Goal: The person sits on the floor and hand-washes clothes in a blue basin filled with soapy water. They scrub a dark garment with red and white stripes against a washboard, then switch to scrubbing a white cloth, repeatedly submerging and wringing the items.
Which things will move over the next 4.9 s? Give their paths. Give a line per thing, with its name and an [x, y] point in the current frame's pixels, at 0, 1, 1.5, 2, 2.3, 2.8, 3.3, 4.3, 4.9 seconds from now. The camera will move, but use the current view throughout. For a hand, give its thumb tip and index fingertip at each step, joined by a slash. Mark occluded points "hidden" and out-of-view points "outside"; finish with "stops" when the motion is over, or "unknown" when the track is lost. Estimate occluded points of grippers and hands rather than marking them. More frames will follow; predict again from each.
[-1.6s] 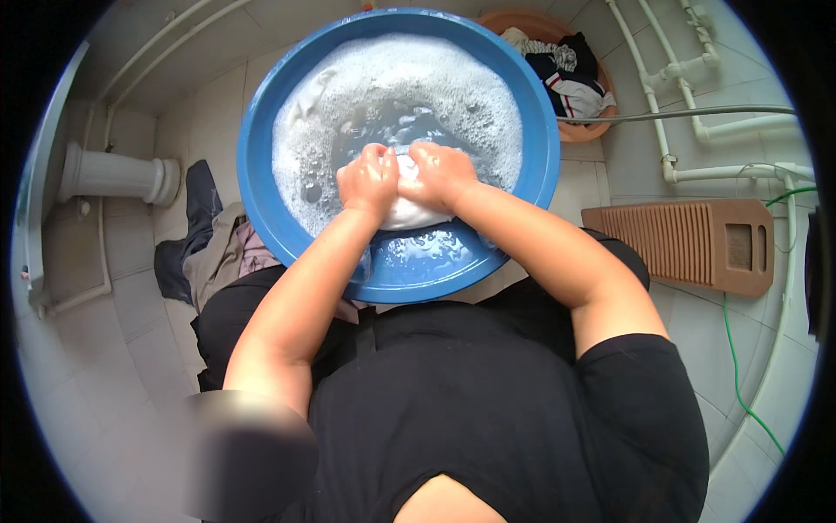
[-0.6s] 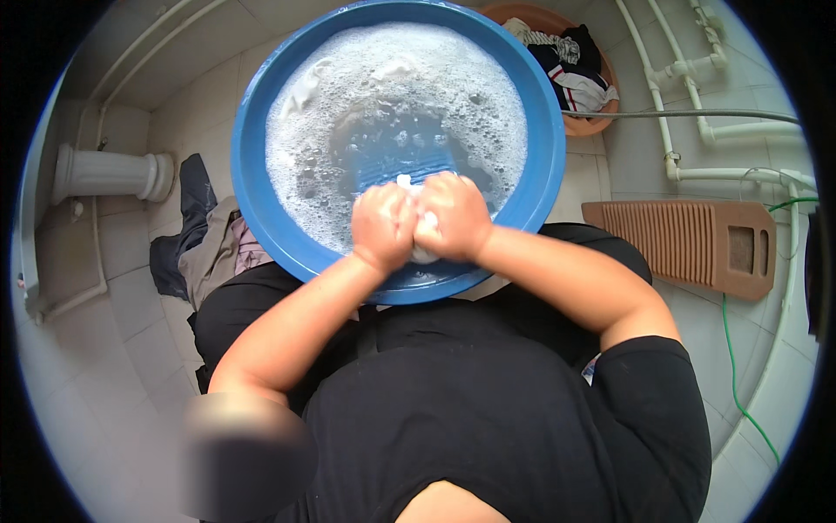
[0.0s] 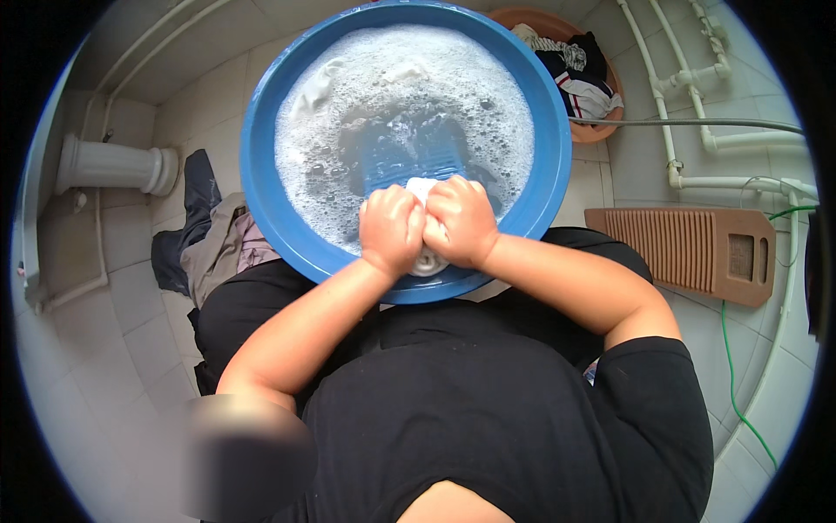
white garment: [422, 222] [411, 143] [394, 119] [409, 113] [402, 114] [403, 132] [390, 146] [404, 154] [421, 174]
left hand: [419, 208]/[415, 207] [306, 144]/[297, 141] [402, 182]/[384, 136] [354, 123]/[351, 115] [329, 113]/[337, 110] [349, 133]/[374, 120] [351, 126]/[397, 121] [370, 133]/[386, 131] [394, 160]/[370, 137]
right hand: [426, 218]/[432, 214] [477, 97]/[482, 87] [438, 126]/[460, 91] [465, 58]/[452, 61] [550, 24]/[527, 19] [454, 151]/[453, 127] [354, 220]/[355, 194] [400, 153]/[404, 137] [431, 133]/[436, 114]

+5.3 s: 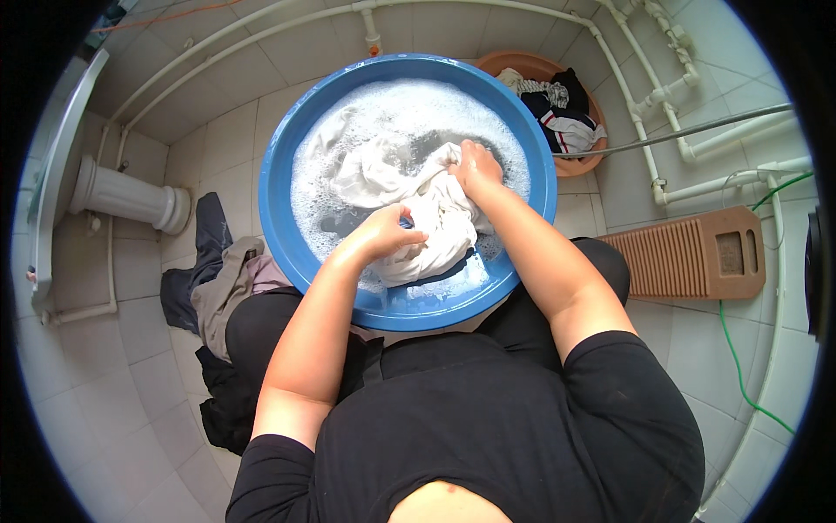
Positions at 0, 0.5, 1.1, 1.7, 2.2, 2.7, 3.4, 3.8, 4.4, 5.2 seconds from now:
white garment: [425, 216] [408, 231] [420, 217] [409, 209] [421, 230] [432, 215] [419, 232] [413, 224] [428, 226] [407, 222]
left hand: [422, 235]/[413, 222] [361, 173]/[378, 170] [386, 192]/[407, 188] [383, 188]/[374, 182] [425, 222]/[413, 225] [354, 180]/[375, 181] [377, 181]/[401, 187] [376, 181]/[364, 184] [378, 182]/[401, 185] [365, 188]/[373, 186]
right hand: [442, 173]/[453, 156] [381, 190]/[375, 179] [374, 229]/[378, 227] [426, 173]/[434, 157] [420, 190]/[423, 169] [357, 236]/[362, 218] [399, 183]/[409, 188] [420, 194]/[428, 166] [380, 218]/[391, 214] [417, 185]/[426, 160]

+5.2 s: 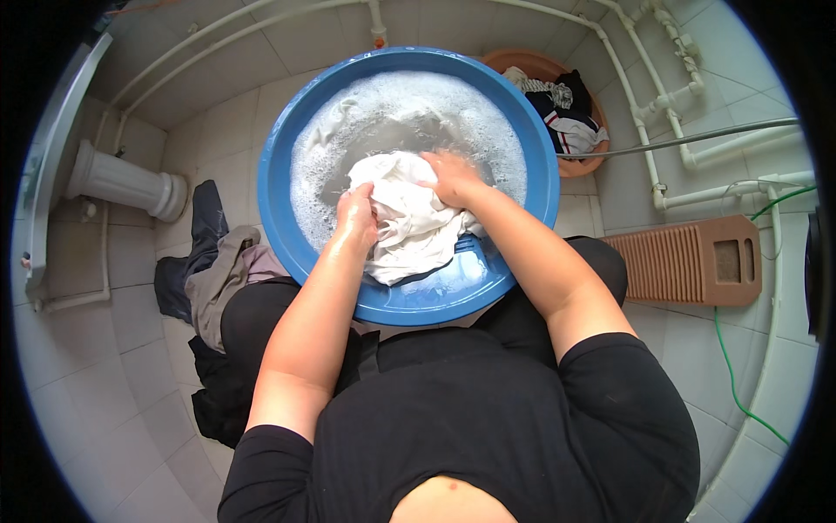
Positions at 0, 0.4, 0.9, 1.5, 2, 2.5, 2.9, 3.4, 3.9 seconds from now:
white garment: [408, 216] [431, 204] [447, 207] [411, 217] [424, 208] [430, 223] [405, 196] [417, 212] [407, 202]
left hand: [366, 179]/[374, 178] [364, 164]/[383, 164] [376, 180]/[401, 182] [379, 175]/[380, 179] [383, 171]/[407, 174] [384, 178]/[406, 182] [366, 178]/[363, 187] [397, 213]/[381, 175] [401, 207]/[375, 189]
right hand: [419, 179]/[430, 153] [364, 242]/[353, 213] [370, 237]/[380, 233] [416, 188]/[425, 161] [371, 260]/[372, 245] [389, 198]/[404, 195] [427, 157]/[434, 141] [425, 179]/[432, 153] [426, 195]/[444, 169]

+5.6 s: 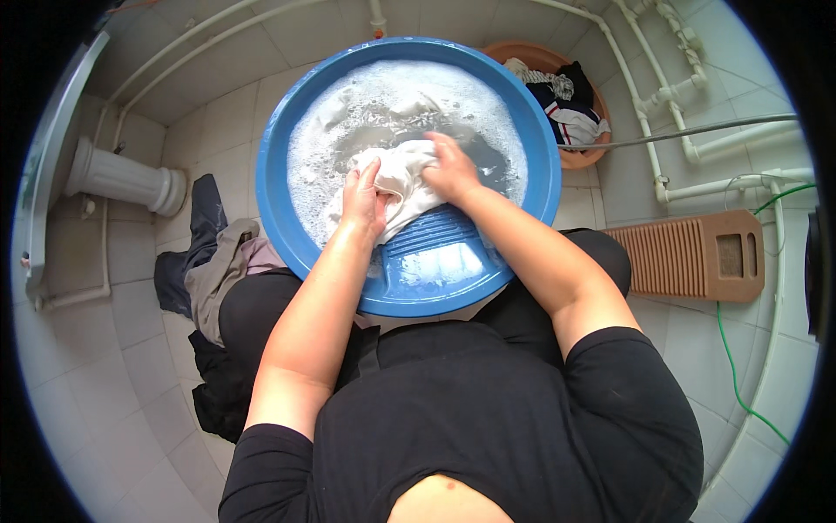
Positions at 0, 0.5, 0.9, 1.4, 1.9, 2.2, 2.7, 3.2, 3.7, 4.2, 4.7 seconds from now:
white garment: [402, 183] [391, 209] [397, 196] [399, 184] [391, 200] [371, 200] [380, 169] [377, 168] [400, 180] [395, 179] [391, 204]
left hand: [368, 158]/[374, 157] [379, 175]/[400, 174] [370, 164]/[390, 155] [367, 162]/[384, 157] [382, 173]/[410, 169] [377, 166]/[410, 173] [341, 134]/[380, 118] [334, 151]/[334, 136] [364, 161]/[381, 148] [346, 153]/[374, 149] [373, 171]/[398, 167]
right hand: [416, 167]/[416, 147] [386, 185]/[396, 185] [411, 151]/[423, 148] [406, 167]/[410, 148] [385, 175]/[396, 178] [375, 192]/[384, 187] [404, 163]/[398, 149] [425, 104]/[402, 108] [437, 109]/[430, 106] [413, 145]/[409, 142] [376, 178]/[391, 180]

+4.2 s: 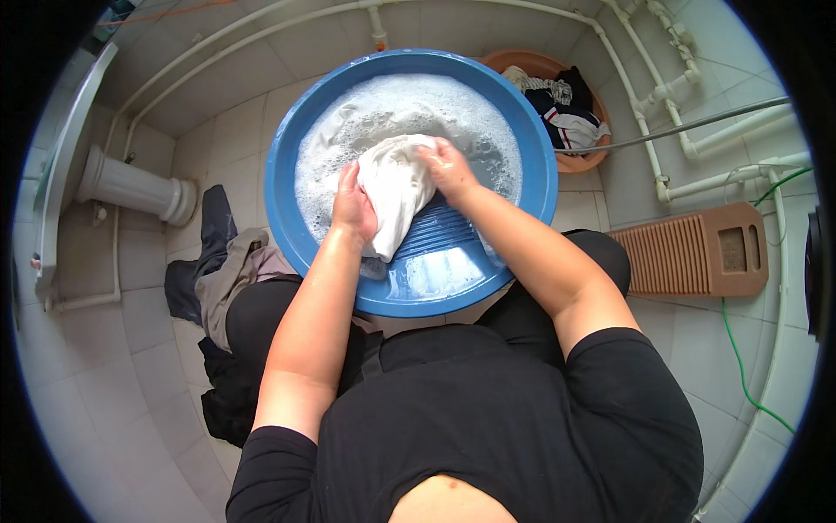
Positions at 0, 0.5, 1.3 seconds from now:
white garment: [396, 187] [391, 211] [395, 203]
left hand: [348, 163]/[375, 159] [374, 180]/[398, 175] [408, 194]/[401, 176]
right hand: [411, 154]/[408, 151] [375, 186]/[391, 188] [382, 168]/[392, 164]

